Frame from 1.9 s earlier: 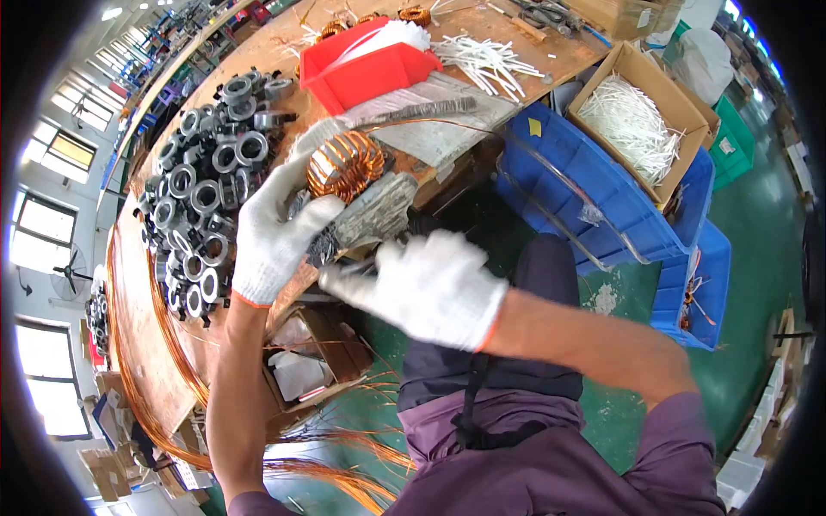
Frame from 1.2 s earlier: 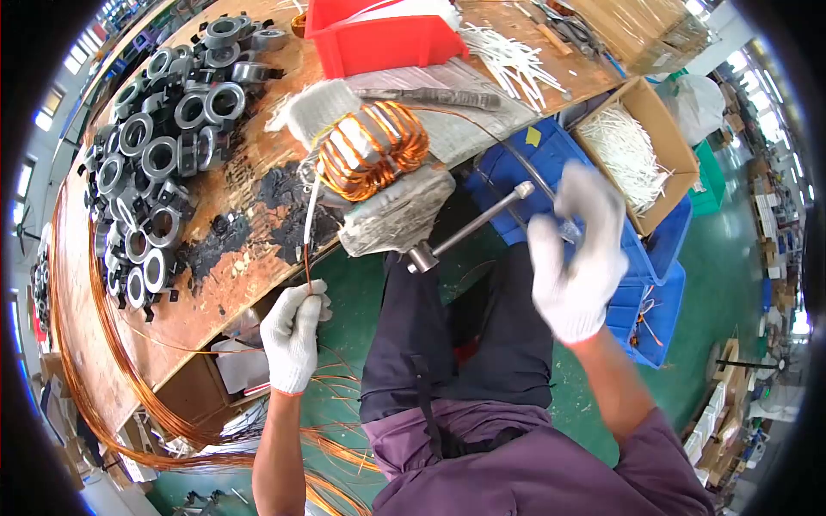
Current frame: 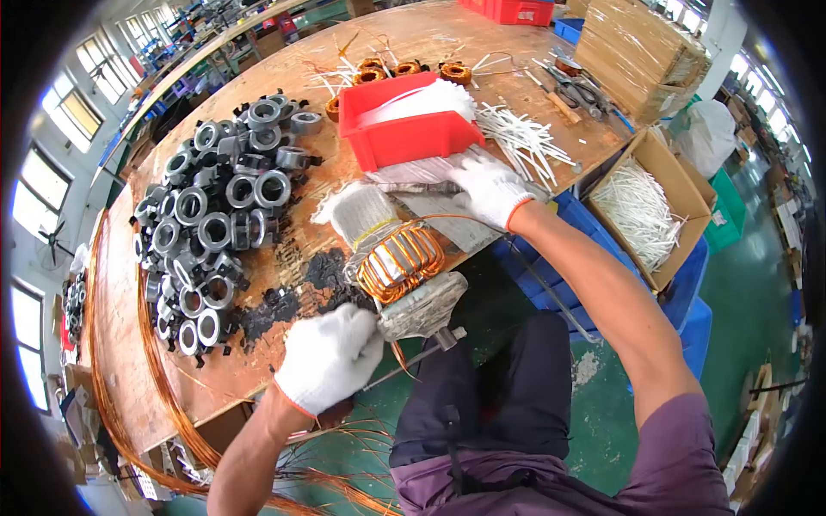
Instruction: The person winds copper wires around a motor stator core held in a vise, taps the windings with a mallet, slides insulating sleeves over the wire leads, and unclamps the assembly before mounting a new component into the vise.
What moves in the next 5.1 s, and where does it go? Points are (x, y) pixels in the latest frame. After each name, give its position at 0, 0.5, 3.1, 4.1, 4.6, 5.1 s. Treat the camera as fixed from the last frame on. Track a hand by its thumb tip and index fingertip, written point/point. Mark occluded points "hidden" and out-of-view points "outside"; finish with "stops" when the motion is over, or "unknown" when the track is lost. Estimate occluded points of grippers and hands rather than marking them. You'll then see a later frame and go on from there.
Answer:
orange-tipped metal hook tool: (426, 187) (545, 237) (663, 476) (526, 419) (612, 427) (645, 427)
long copper wire: (471, 219) hidden (546, 362) (453, 332) (510, 328) (568, 321)
left hand: (362, 332)/(358, 334) (418, 179)/(405, 206) (472, 385)/(466, 374) (475, 62)/(443, 66) unknown
right hand: (459, 184)/(451, 164) (544, 303)/(540, 283) (656, 476)/(653, 479) (547, 451)/(551, 443) unknown

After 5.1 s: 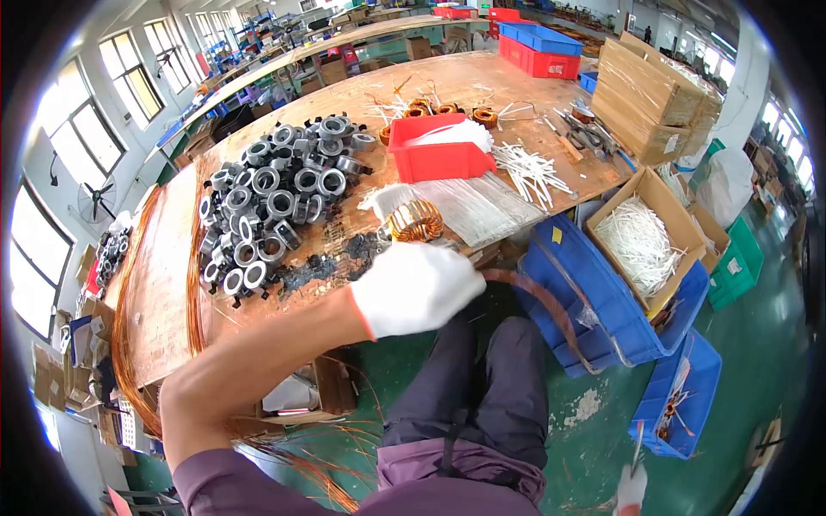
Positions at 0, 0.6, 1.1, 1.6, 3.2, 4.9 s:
orange-tipped metal hook tool: (636, 454) (426, 237) (572, 424) (620, 493) (628, 461) (553, 335)
long copper wire: (542, 297) (432, 121) (462, 203) (497, 327) (528, 278) (437, 115)
left hand: (465, 287)/(445, 286) (421, 121)/(417, 143) unknown
right hand: (627, 473)/(628, 476) (434, 264)/(438, 270) unknown

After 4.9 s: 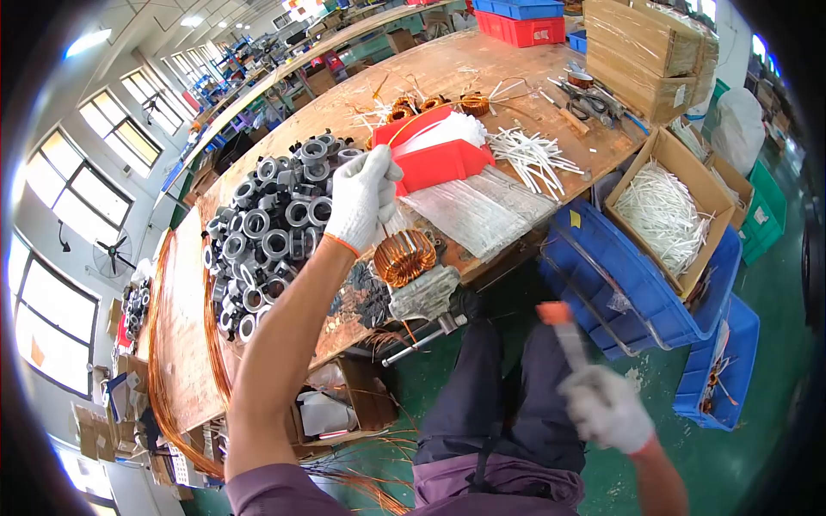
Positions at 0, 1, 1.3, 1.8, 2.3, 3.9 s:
orange-tipped metal hook tool: (574, 357) (665, 386) (680, 391) (438, 301) outside hidden
long copper wire: (403, 126) (577, 187) (627, 215) (507, 229) (462, 400) (514, 395)

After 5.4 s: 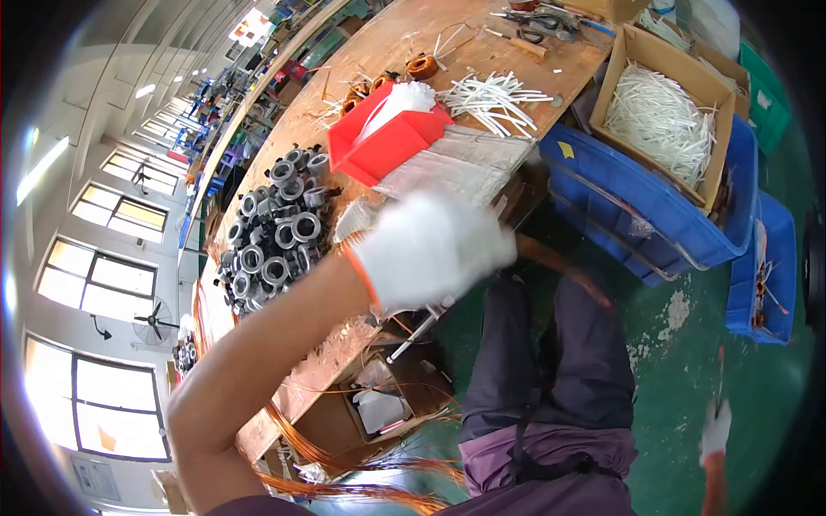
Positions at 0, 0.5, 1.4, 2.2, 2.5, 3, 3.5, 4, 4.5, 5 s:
copper-wound ring core: (365, 257) (365, 257) (365, 257) (365, 257) (358, 263) (348, 271) (339, 279) (369, 246) (365, 258) (366, 259)
orange-tipped metal hook tool: (719, 387) (373, 281) (702, 341) (635, 445) (685, 478) (439, 331) (500, 286) (408, 361) (482, 319) (505, 291)
steel vise handle: (418, 333) (418, 333) (418, 333) (418, 333) (418, 333) (412, 336) (467, 293) stops
long copper wire: (568, 268) (471, 204) (575, 171) (507, 346) (501, 324) (517, 297) (531, 308) (405, 412) stops
left hand: (512, 275)/(485, 252) (325, 189)/(338, 207) (505, 159)/(485, 172) (430, 202)/(390, 156) (407, 281)/(383, 234) (407, 254)/(384, 244) (362, 247)/(345, 248) (367, 244)/(354, 220) (365, 269)/(339, 242) (363, 272)/(338, 245)
right hand: (713, 406)/(714, 400) (369, 290)/(365, 323) (690, 375)/(690, 366) (638, 461)/(645, 452) (687, 487)/(690, 490) (408, 353)/(399, 336) (469, 296)/(467, 281) (396, 375)/(383, 362) (465, 314)/(457, 309) (481, 297)/(476, 304)

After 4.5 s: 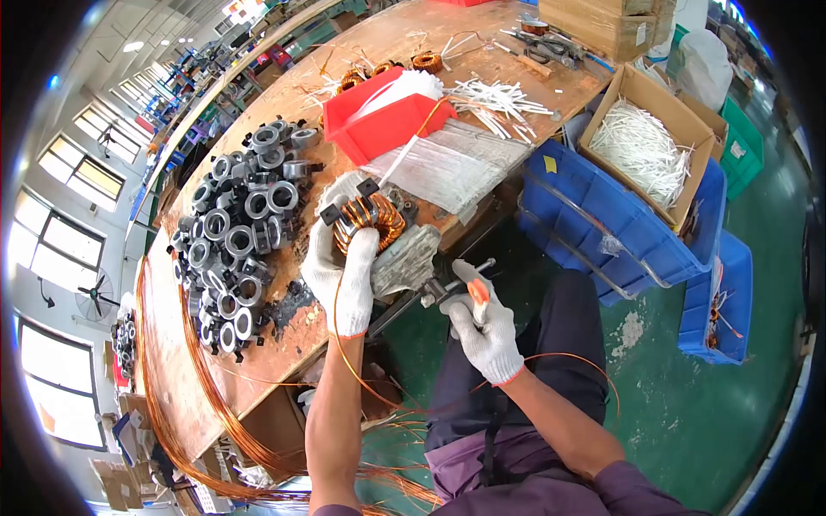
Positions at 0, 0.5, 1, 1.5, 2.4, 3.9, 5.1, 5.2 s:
orange-tipped metal hook tool: (479, 304) (498, 281) (351, 159) (480, 260) (438, 247) (459, 298) outside outside
steel vise handle: (461, 281) (456, 285) (412, 312) (418, 310) hidden (456, 287) stops
long copper wire: (400, 406) (407, 403) (390, 412) (429, 411) (390, 326) (268, 369) (477, 452) (498, 422)
left hand: (368, 234)/(340, 203) (366, 237)/(338, 206) (366, 238)/(343, 208) (336, 263)/(321, 233) (414, 344)/(403, 326) (222, 211)/(252, 245) (240, 300)/(282, 270) (218, 268)/(246, 242)
right hand: (462, 299)/(452, 293) (473, 285)/(466, 293) (397, 178)/(376, 138) (455, 271)/(450, 276) (436, 268)/(425, 260) (499, 356)/(484, 307) outside outside

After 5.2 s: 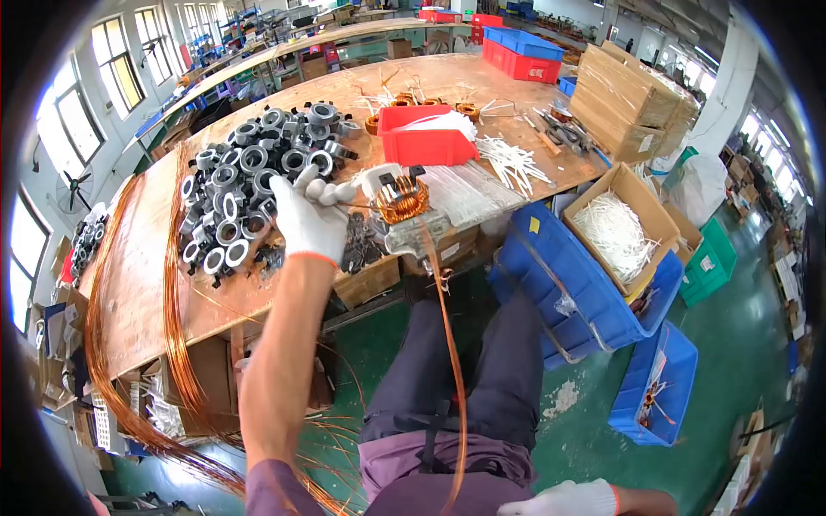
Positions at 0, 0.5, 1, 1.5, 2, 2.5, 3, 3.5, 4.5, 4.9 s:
orange-tipped metal hook tool: (444, 475) (414, 220) (452, 452) (438, 282) (492, 370) (478, 331) (461, 288) (481, 428) (449, 374) (435, 305)
long copper wire: (458, 387) (288, 154) (356, 345) (246, 243) (434, 261) (191, 243) (420, 236) (286, 107) (309, 73) (255, 77)
left hand: (274, 176)/(313, 166) (360, 113)/(393, 120) (418, 252)/(370, 191) (339, 118)/(375, 123) (261, 116)/(290, 137) (379, 72)/(413, 99) (331, 107)/(351, 128) (391, 78)/(421, 111) (404, 66)/(432, 105) (377, 46)/(412, 94)
right hand: outside (424, 248)/(419, 227) (507, 479)/(480, 440) (459, 320)/(447, 296) (524, 414)/(503, 396) (516, 476)/(472, 460) (491, 329)/(470, 315) (518, 444)/(482, 418) (498, 408)/(466, 380) (457, 340)/(439, 316)

